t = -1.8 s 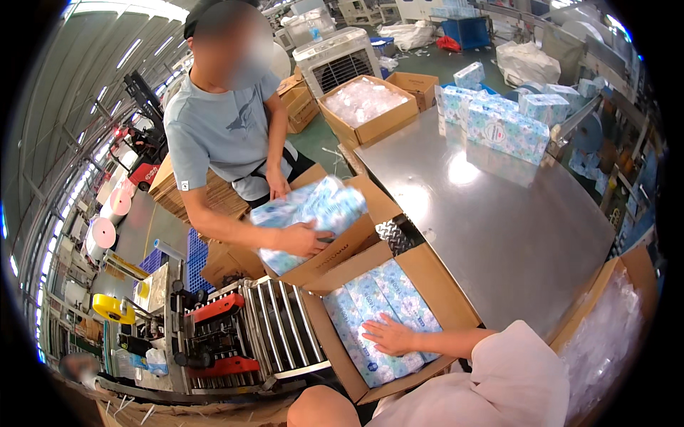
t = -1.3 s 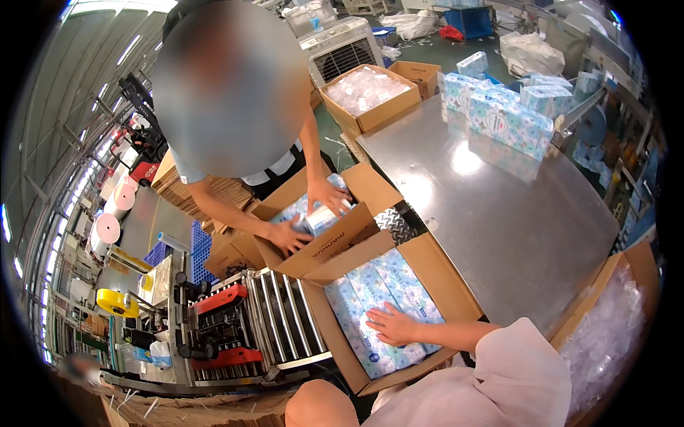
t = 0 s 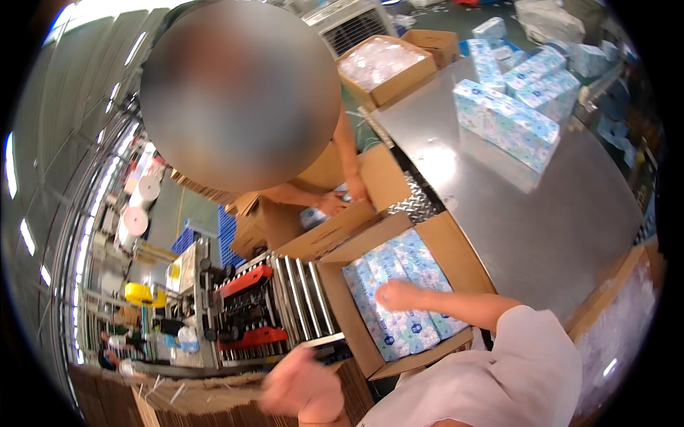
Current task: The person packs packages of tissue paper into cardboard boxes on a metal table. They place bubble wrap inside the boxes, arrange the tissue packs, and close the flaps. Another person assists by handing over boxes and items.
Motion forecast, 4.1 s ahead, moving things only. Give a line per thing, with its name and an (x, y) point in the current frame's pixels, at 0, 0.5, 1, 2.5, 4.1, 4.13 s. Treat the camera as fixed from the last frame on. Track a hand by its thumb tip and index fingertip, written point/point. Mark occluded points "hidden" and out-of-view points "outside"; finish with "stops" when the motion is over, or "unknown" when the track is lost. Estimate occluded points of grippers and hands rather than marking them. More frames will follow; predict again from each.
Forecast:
brown cardboard box: (404, 297) (404, 298) (408, 294) (328, 308) (250, 294) (246, 296)
left hand: (339, 379)/(299, 360) (404, 334)/(395, 326) (352, 265)/(343, 254) (283, 288)/(278, 292) (271, 274)/(255, 282) (266, 280)/(251, 287)
right hand: (383, 307)/(381, 301) (404, 299)/(398, 278) (418, 295)/(411, 277) (385, 313)/(397, 299) (488, 309)/(490, 315) (484, 306)/(486, 311)

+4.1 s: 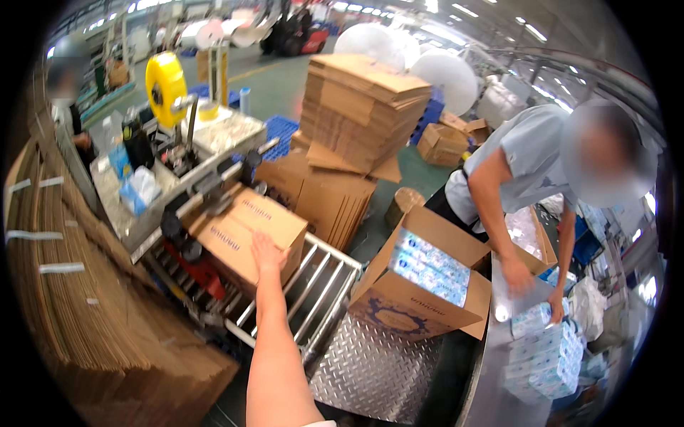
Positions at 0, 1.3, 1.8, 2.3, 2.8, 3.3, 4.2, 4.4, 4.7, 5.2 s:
brown cardboard box: hidden hidden (464, 413) (429, 402) (409, 409) (383, 410) (392, 411) (393, 418) (440, 421) (386, 381)
right hand: outside (395, 396)/(392, 393) (476, 399)/(494, 388) (467, 384)/(472, 378) (477, 397)/(484, 377) (437, 403)/(447, 370) (454, 377)/(457, 368) (446, 384)/(463, 364) (479, 413)/(473, 403) (445, 398)/(428, 389)

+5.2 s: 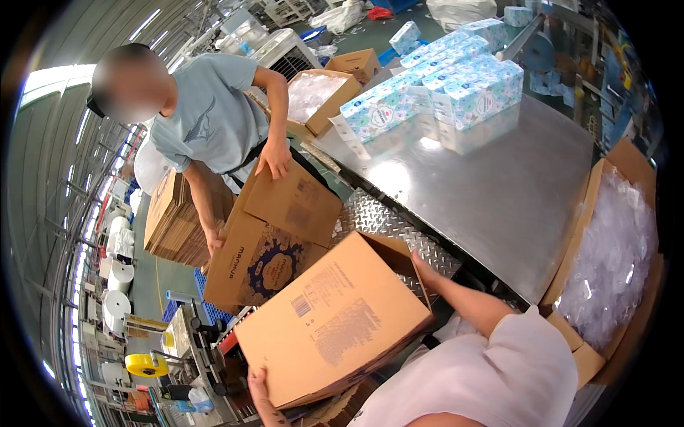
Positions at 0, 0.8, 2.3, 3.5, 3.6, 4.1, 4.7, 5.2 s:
brown cardboard box: (333, 318) (371, 316) (383, 296) stops
three blue floral tissue packs: (476, 89) (476, 89) (461, 89) (489, 156) (481, 151) (405, 233) (356, 275) (362, 285)
left hand: (264, 370)/(264, 361) (338, 362)/(330, 355) (369, 340)/(360, 343) (462, 161)/(445, 163) (456, 168)/(429, 160) (400, 321)/(358, 292) (377, 308)/(352, 294) (373, 299)/(355, 295)
right hand: (413, 251)/(402, 260) (406, 271)/(398, 255) (439, 67)/(443, 64) (517, 141)/(514, 141) (504, 142)/(498, 142) (430, 245)/(420, 251) (389, 286)/(373, 274) (389, 297)/(371, 275)

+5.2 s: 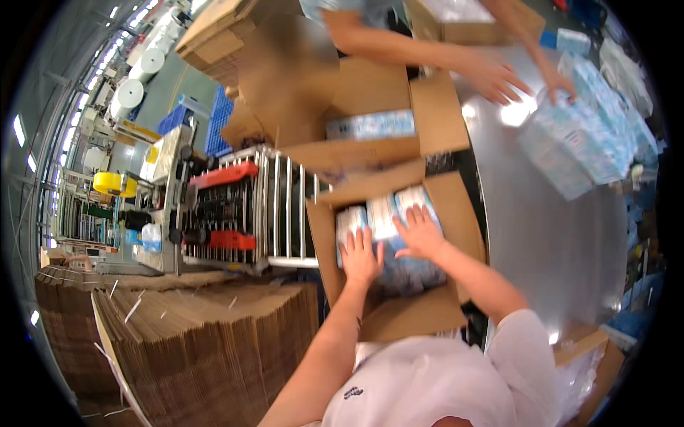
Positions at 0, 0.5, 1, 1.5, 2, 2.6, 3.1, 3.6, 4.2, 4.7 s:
brown cardboard box: (393, 254) (393, 254) (393, 254) (393, 254) (393, 254) (393, 254) (393, 254) (393, 254) (393, 254) (404, 244)
three blue floral tissue packs: (390, 243) (390, 260) (392, 250) (396, 254) (386, 261) (383, 250) (382, 249) (390, 268) (395, 265) (415, 243)
left hand: (381, 248)/(367, 230) (353, 219)/(345, 216) (350, 227)/(341, 228) (336, 258)/(332, 262) (321, 246)/(316, 246) (363, 264)/(349, 247) (364, 232)/(361, 224) (370, 229)/(360, 221) (391, 247)/(378, 234) (445, 241)/(444, 234)
right hand: (397, 259)/(397, 224) (384, 245)/(388, 219) (391, 248)/(395, 224) (374, 247)/(373, 226) (359, 229)/(357, 214) (386, 251)/(389, 227) (379, 231)/(391, 223) (387, 229)/(392, 213) (415, 257)/(411, 250) (527, 388)/(533, 396)

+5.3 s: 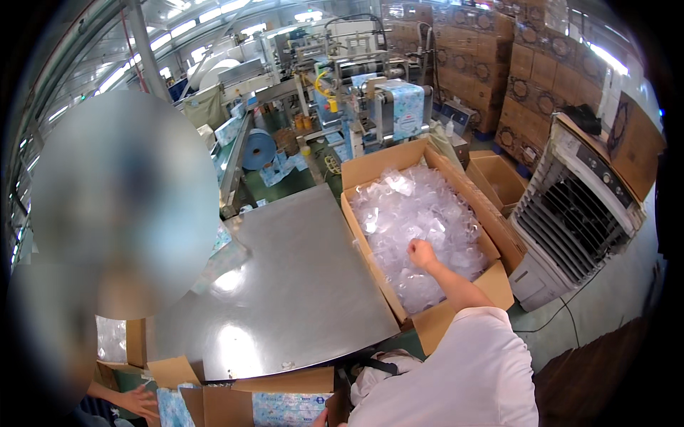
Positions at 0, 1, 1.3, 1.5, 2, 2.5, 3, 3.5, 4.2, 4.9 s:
brown cardboard box: (273, 404) outside (280, 420) (279, 397) (301, 377) (275, 412) outside stops
three blue floral tissue packs: hidden (193, 249) (193, 249) (193, 249) (193, 249) (193, 249) (183, 248) (192, 261) (242, 310) (259, 328)
small clear plastic pieces: (413, 246) (299, 406) hidden hidden hidden hidden hidden hidden hidden hidden
left hand: (339, 415)/(329, 407) (341, 422)/(332, 415) (343, 423)/(332, 418) (322, 409)/(311, 402) (312, 383)/(303, 374) (318, 401)/(308, 397) (315, 395)/(306, 397) (313, 391)/(305, 396) (310, 352)/(291, 341) (242, 372)/(247, 361)
right hand: (408, 250)/(410, 249) (302, 411)/(303, 406) (283, 403)/(283, 398) (277, 395)/(275, 390) (287, 341)/(285, 335) (236, 295)/(234, 294) (184, 236)/(186, 230) (181, 230)/(192, 231) (207, 304)/(201, 303) (254, 276)/(248, 289)

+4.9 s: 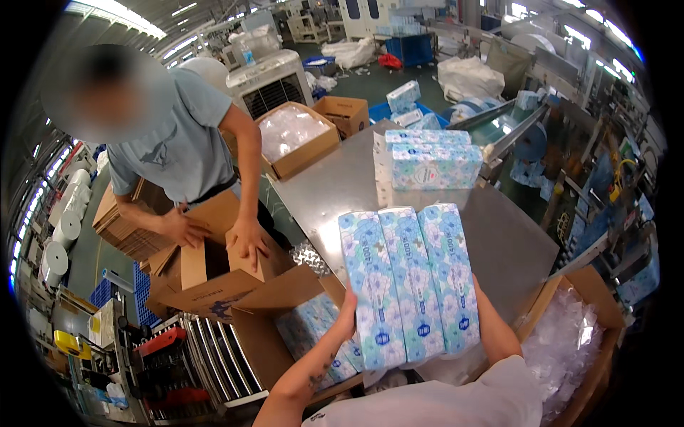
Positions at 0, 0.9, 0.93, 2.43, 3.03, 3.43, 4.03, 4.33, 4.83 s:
brown cardboard box: (299, 331) (299, 331) (299, 331) (302, 352) (315, 346) (322, 343) (301, 367) (302, 385) (286, 376)
three blue floral tissue packs: (409, 286) (284, 345) (289, 344) (295, 354) (295, 354) (312, 346) (282, 378) (280, 396) hidden
left hand: (353, 293)/(363, 284) (278, 335)/(260, 319) (277, 331)/(264, 319) (326, 409)/(327, 384) (275, 333)/(261, 324) (290, 304)/(287, 307) (258, 391)/(265, 396) (255, 386)/(264, 387) (231, 368)/(239, 372)
right hand: (455, 248)/(438, 249) (299, 329)/(293, 307) (295, 329)/(294, 309) (289, 312)/(284, 291) (324, 342)/(318, 327) (377, 365)/(383, 356) (350, 302)/(340, 309) (367, 365)/(360, 359) (344, 355)/(351, 347)

